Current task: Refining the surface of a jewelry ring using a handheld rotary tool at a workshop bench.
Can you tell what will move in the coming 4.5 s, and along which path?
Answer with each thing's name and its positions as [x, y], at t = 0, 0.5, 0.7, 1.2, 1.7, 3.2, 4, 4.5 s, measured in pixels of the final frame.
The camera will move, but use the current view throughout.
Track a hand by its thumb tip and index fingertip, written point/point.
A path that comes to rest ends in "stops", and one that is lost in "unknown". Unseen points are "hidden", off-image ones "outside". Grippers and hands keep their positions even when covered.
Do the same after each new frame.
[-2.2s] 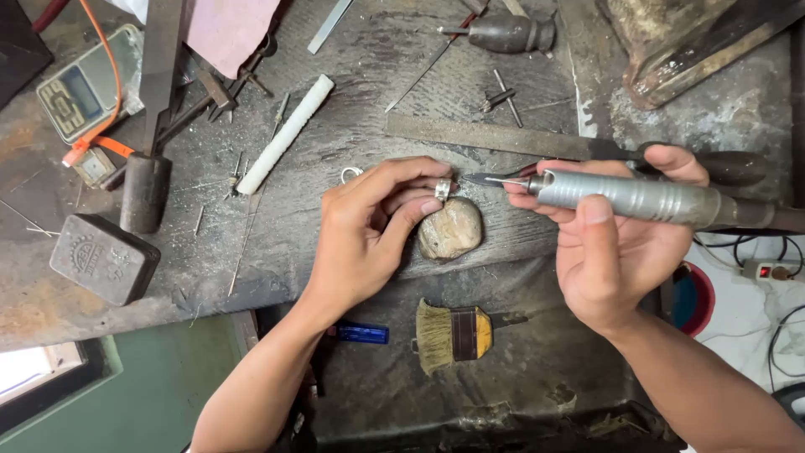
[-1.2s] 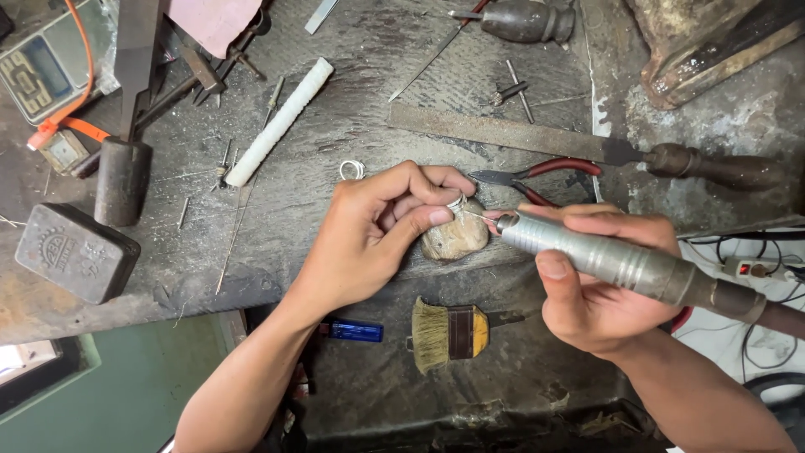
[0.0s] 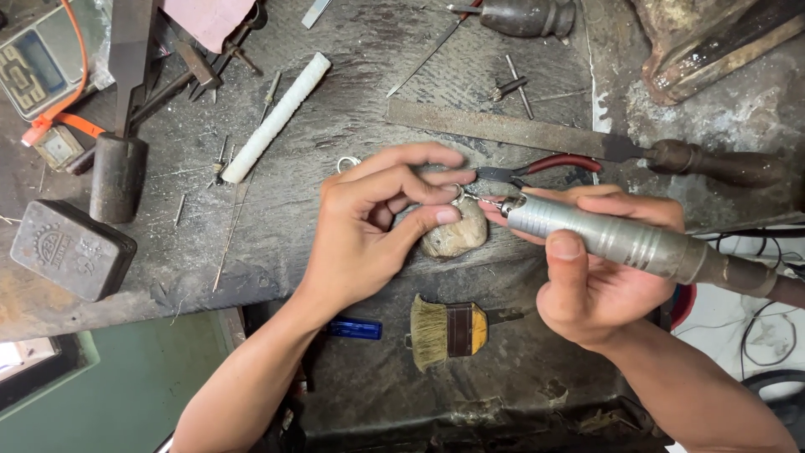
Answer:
silver rotary tool handpiece: [616, 239] [616, 221] [617, 219] [617, 222] [612, 231] stops
left hand: [459, 210]/[445, 215] [448, 202]/[425, 209] [453, 204]/[427, 212] [451, 203]/[419, 209] [452, 204]/[423, 211] [453, 204]/[423, 214] stops
right hand: [553, 231]/[596, 202] [552, 212]/[595, 183] [547, 209]/[593, 182] [550, 211]/[595, 187] [536, 222]/[570, 188] [538, 213]/[566, 187] [523, 217]/[550, 196] [518, 218]/[553, 192]

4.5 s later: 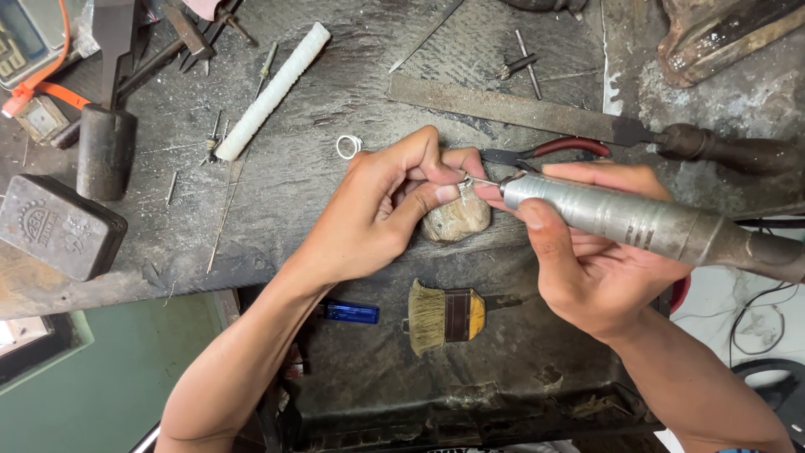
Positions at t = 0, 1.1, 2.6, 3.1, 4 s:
silver rotary tool handpiece: [620, 218] [625, 219] [640, 222] [657, 205] [615, 220]
left hand: [456, 185]/[431, 194] [455, 185]/[430, 193] [453, 185]/[440, 188] [457, 183]/[446, 186] [457, 182]/[426, 195]
right hand: [524, 201]/[561, 175] [542, 208]/[572, 177] [562, 214]/[593, 170] [586, 203]/[647, 151] [520, 200]/[550, 170]

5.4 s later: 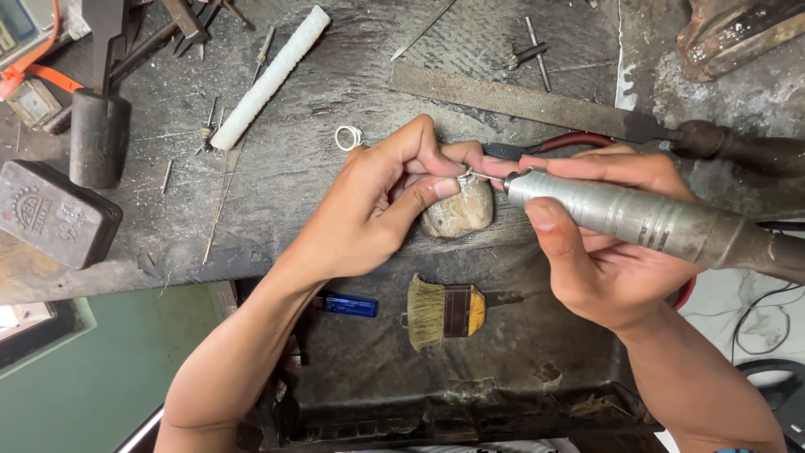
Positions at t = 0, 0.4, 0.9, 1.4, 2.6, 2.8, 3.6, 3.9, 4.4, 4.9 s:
silver rotary tool handpiece: [631, 216] [624, 223] [624, 220] [632, 215] [648, 226] [652, 228] [655, 224] [652, 223] [645, 220] [639, 217]
left hand: [457, 171]/[438, 189] [459, 181]/[428, 187] [459, 181]/[428, 187] [459, 178]/[437, 193] [458, 187]/[440, 190] [454, 179]/[439, 186] [470, 190]/[439, 168] [475, 201]/[459, 179] [471, 189]/[458, 167] [453, 169]/[462, 167]
right hand: [535, 200]/[566, 168] [519, 206]/[543, 170] [516, 205]/[546, 167] [532, 197]/[560, 169] [535, 203]/[578, 171] [547, 211]/[584, 178] [571, 210]/[601, 177] [567, 208]/[595, 177] [559, 205]/[589, 170] [551, 204]/[586, 164]

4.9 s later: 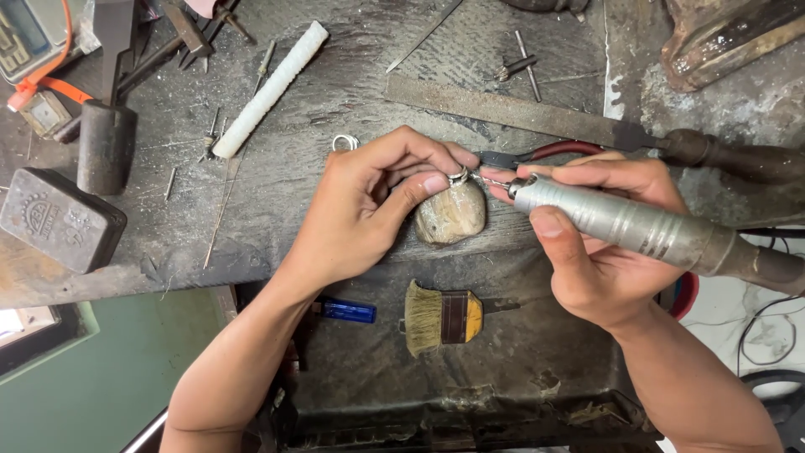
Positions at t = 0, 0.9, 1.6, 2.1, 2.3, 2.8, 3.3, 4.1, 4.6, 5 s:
silver rotary tool handpiece: [625, 223] [624, 222] [618, 227] [621, 227] [642, 235] [650, 226] [646, 225] [640, 227] [603, 263] [630, 237]
silver ring: [458, 177] [461, 181] [458, 187] [462, 188] [463, 186] [460, 182] [442, 172] [419, 163] stops
white wax stick: [270, 89] [270, 89] [270, 89] [270, 89] [270, 89] [270, 89] [270, 89] [267, 88] [440, 199] [322, 123]
left hand: [445, 176]/[454, 175] [457, 189]/[435, 192] [455, 181]/[427, 199] [461, 184]/[426, 200] [451, 185]/[439, 187] [452, 183]/[446, 175] [444, 181]/[414, 173] [267, 91]/[264, 77] [437, 210]/[441, 186] [322, 130]/[311, 110]
right hand: [540, 210]/[574, 172] [538, 206]/[575, 174] [511, 210]/[549, 175] [511, 212]/[547, 177] [550, 216]/[588, 186] [561, 206]/[595, 171] [560, 206]/[590, 172] [555, 212]/[583, 173] [528, 258]/[546, 217] [550, 231]/[576, 189]

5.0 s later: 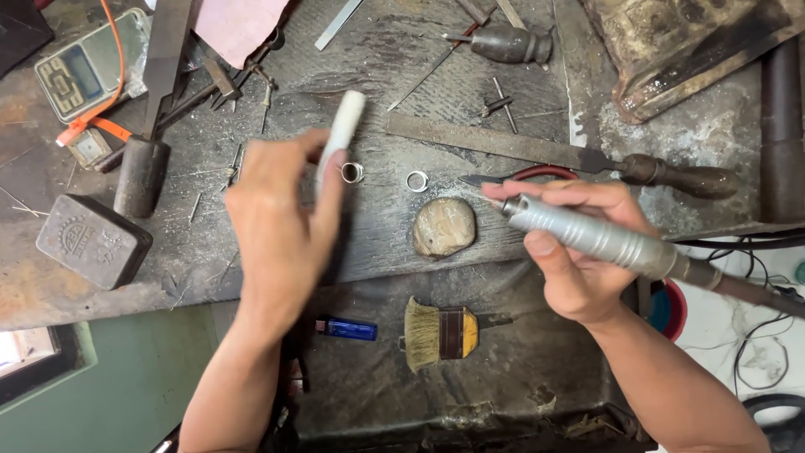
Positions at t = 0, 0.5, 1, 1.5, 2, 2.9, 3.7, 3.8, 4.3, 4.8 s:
silver rotary tool handpiece: [594, 235] [624, 194] [627, 193] [596, 211] [586, 223] [585, 225] [579, 225] stops
silver ring: [416, 181] [424, 184] [445, 195] stops
white wax stick: [336, 148] [274, 129] stops
left hand: [335, 155]/[326, 139] [404, 190]/[425, 166] [434, 197]/[452, 179] [440, 203]/[438, 209] [443, 200]/[427, 205] [441, 202]/[430, 204] [441, 198]/[426, 203] [443, 199]/[423, 205] stops
right hand: [529, 234]/[548, 198] [562, 192]/[617, 144] [593, 188]/[621, 158] [555, 213]/[570, 176] [531, 223]/[570, 194] [529, 221]/[576, 196] [521, 219]/[561, 198] stops

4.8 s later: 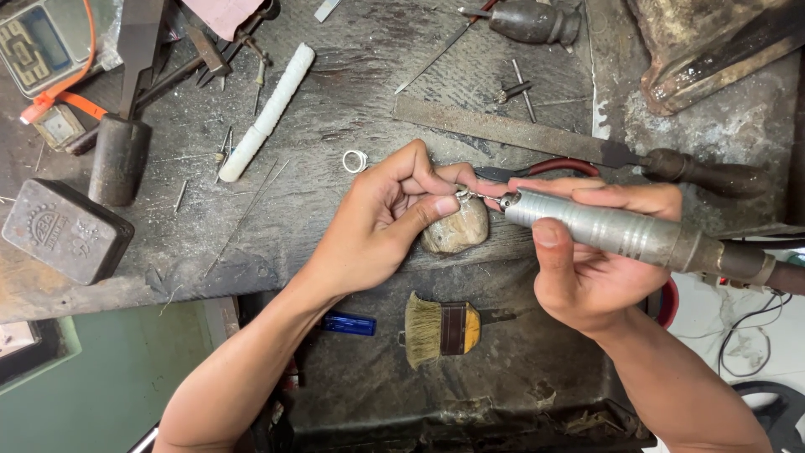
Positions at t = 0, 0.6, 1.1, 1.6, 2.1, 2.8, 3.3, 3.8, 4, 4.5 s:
right hand: [546, 216]/[589, 198] [541, 221]/[590, 198] [527, 218]/[584, 196] [527, 218]/[579, 195] [523, 216]/[576, 193] [521, 215]/[575, 192] [518, 217]/[573, 192] [514, 214]/[565, 189] stops

